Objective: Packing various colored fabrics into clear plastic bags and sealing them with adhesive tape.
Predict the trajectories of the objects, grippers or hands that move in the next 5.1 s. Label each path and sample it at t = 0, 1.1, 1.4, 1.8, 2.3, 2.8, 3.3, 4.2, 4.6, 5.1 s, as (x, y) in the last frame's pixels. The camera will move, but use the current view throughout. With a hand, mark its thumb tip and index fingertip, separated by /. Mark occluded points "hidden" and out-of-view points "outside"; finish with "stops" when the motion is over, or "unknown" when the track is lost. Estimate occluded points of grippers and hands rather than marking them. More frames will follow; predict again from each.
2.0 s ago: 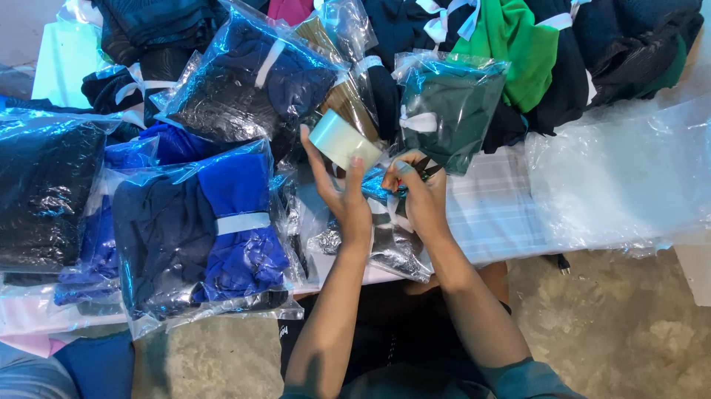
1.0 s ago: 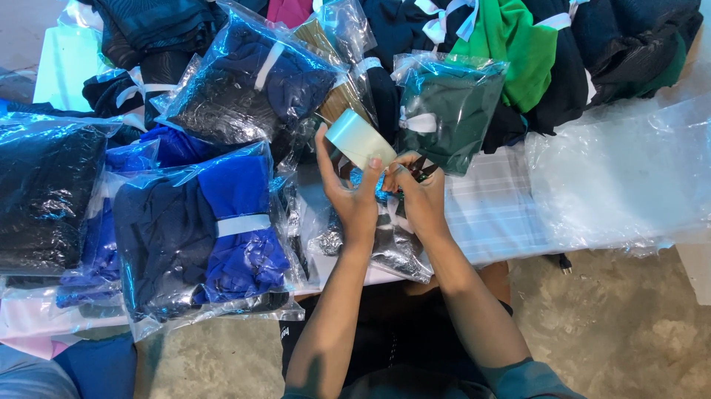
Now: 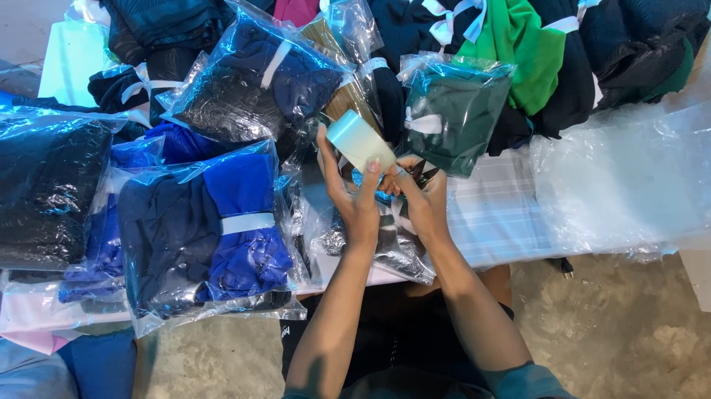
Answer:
roll of clear adhesive tape: (361, 143) (364, 149) (356, 154) (362, 148) (365, 149) (355, 152) (353, 152) (363, 155) (379, 154) (410, 180)
red and green thread snips: (421, 175) (424, 176) (420, 176) (418, 178) (423, 176) (421, 175) (440, 167) (425, 175) (444, 163) (460, 146)
left hand: (378, 159)/(321, 127) (357, 151)/(331, 131) (355, 159)/(327, 141) (372, 159)/(325, 129) (359, 149)/(331, 131) (328, 145)/(331, 133) (322, 156)/(332, 139) (332, 156)/(345, 145) (346, 161)/(316, 132) (413, 180)/(415, 166)
right hand: (394, 165)/(384, 178) (396, 168)/(394, 178) (405, 168)/(399, 181) (392, 169)/(388, 185) (391, 171)/(395, 179) (392, 175)/(398, 180) (418, 156)/(418, 178) (395, 172)/(405, 173) (417, 164)/(429, 161) (426, 157)/(434, 155)

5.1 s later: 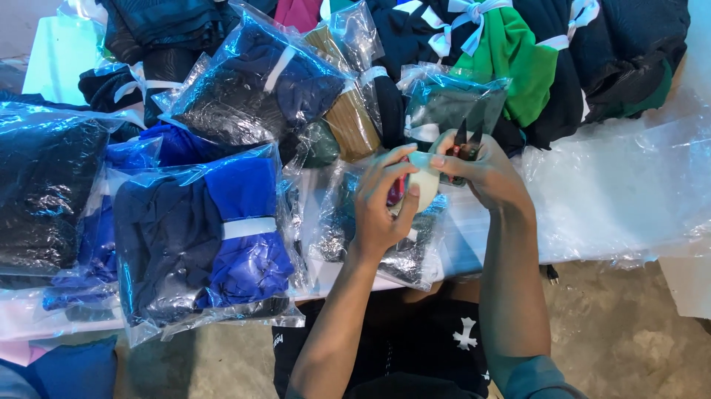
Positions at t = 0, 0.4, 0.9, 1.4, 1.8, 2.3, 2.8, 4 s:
roll of clear adhesive tape: (416, 183) (414, 190) (403, 174) (405, 176) (406, 181) (409, 183) (412, 186) (401, 172)
red and green thread snips: (464, 151) (458, 152) (465, 154) (468, 164) (460, 168) (453, 164) (455, 166) (434, 178)
cut strip of clear tape: hidden hidden hidden hidden hidden hidden (418, 157) (361, 163)
left hand: (420, 183)/(422, 170) (413, 183)/(434, 171) (390, 172)/(411, 152) (391, 173)/(408, 151) (399, 175)/(415, 155) (405, 176)/(421, 157) (407, 174)/(418, 148) (392, 164)/(354, 129)
right hand: (431, 161)/(439, 158) (424, 175)/(432, 170) (450, 159)/(436, 155) (447, 168)/(442, 154) (450, 179)/(445, 159) (436, 176)/(430, 157) (439, 170)/(434, 163) (401, 194)/(419, 145)

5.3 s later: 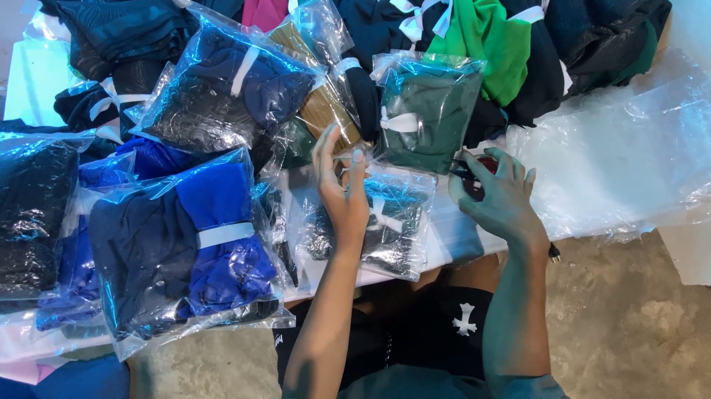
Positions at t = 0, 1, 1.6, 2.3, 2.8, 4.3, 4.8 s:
red and green thread snips: (469, 172) (491, 184) stops
bagged dark fabrics with white bow: (375, 222) (375, 222) (375, 222) (375, 222) (363, 225) (370, 210) (369, 204)
cut strip of clear tape: (348, 158) (380, 156) (370, 165) (369, 168) (357, 165) (373, 165) (372, 168)
left hand: (356, 152)/(338, 126) (379, 157)/(384, 153) (347, 153)/(377, 172) (325, 151)/(349, 158) (304, 157)/(309, 149) (373, 167)/(345, 158) (369, 165)/(338, 156)
right hand: (456, 200)/(463, 154) (385, 163)/(388, 151) (389, 162)/(384, 164) (391, 173)/(387, 162) (377, 195)/(373, 162) (386, 169)/(379, 157) (383, 170)/(383, 165)

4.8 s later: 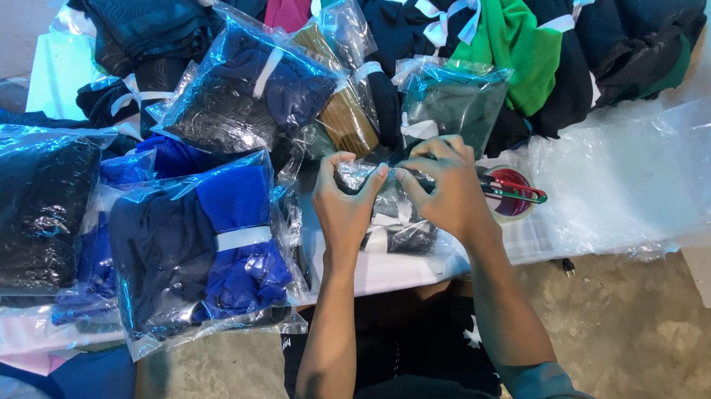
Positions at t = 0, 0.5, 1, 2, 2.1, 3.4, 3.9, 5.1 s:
bagged dark fabrics with white bow: (388, 209) (388, 207) (393, 158) (338, 135) (337, 136) (318, 137) (317, 139) (321, 146)
left hand: (387, 169)/(356, 159) (387, 166)/(352, 155) (366, 167)/(318, 147) (347, 155)/(290, 148) (356, 161)/(293, 152) (354, 163)/(293, 145) (378, 174)/(313, 154) (371, 182)/(348, 153)
right hand: (401, 175)/(401, 169) (398, 162)/(392, 164) (442, 140)/(433, 156) (364, 180)/(400, 125) (364, 177)/(404, 120) (346, 167)/(364, 138) (336, 160)/(352, 136) (379, 189)/(382, 157)

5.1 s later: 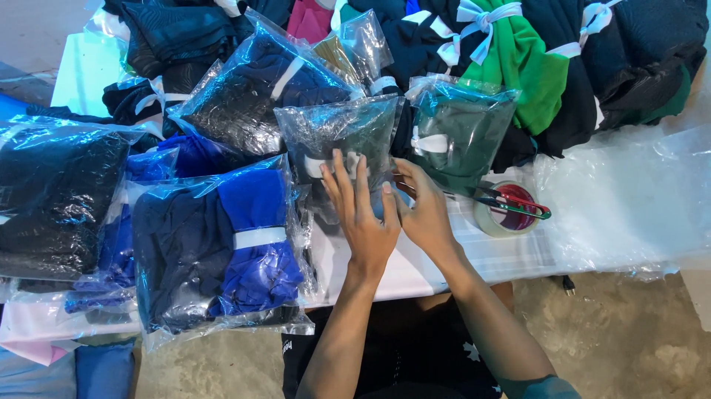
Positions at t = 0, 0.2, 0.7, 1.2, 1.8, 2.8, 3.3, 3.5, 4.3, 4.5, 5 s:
empty clear plastic bag: hidden hidden hidden hidden hidden (675, 184) (701, 178) (651, 162) (503, 173) (500, 177) (454, 167)
left hand: (384, 182)/(365, 153) (381, 181)/(371, 155) (380, 183)/(379, 167) (401, 192)/(406, 191) (418, 194)/(407, 204) (576, 190)/(553, 166) (637, 185)/(602, 164) (569, 153)/(567, 160) (456, 150)/(439, 121) (448, 150)/(443, 122) (398, 176)/(348, 162)
right hand: (391, 190)/(395, 160) (390, 190)/(392, 168) (389, 197)/(383, 191) (402, 199)/(390, 189) (421, 197)/(410, 195) (561, 204)/(562, 185) (613, 185)/(637, 153) (559, 182)/(593, 143) (573, 190)/(602, 175) (578, 191)/(600, 175) (555, 178)/(572, 163)

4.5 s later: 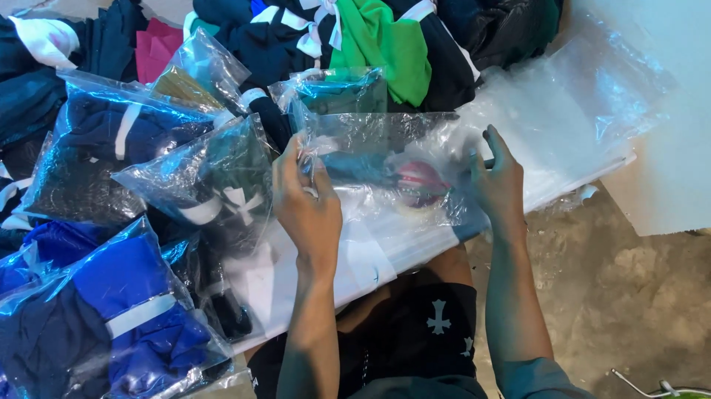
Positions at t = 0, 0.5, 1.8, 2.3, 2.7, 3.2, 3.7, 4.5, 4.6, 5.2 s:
empty clear plastic bag: (389, 166) (340, 172) (273, 240) (272, 241) (279, 244) (277, 252) (281, 248) (290, 242) stops
black fabric bundle with white band: (270, 117) (270, 117) (270, 117) (270, 117) (270, 117) (270, 117) (270, 117) (267, 125) (268, 126) (294, 127)
left hand: (316, 163)/(299, 137) (279, 203)/(217, 208) (345, 201)/(346, 199) (329, 208)/(322, 196) (320, 199)/(304, 195) (311, 217)/(300, 192) (303, 224)/(295, 196) (301, 224)/(280, 189) stops
right hand: (474, 153)/(491, 129) (446, 149)/(460, 127) (341, 206)/(367, 212) (333, 215)/(343, 217) (357, 184)/(354, 178) (346, 201)/(327, 198) (316, 196)/(319, 207) (270, 159)/(272, 136) (270, 161)/(269, 138) (337, 144)/(347, 126)

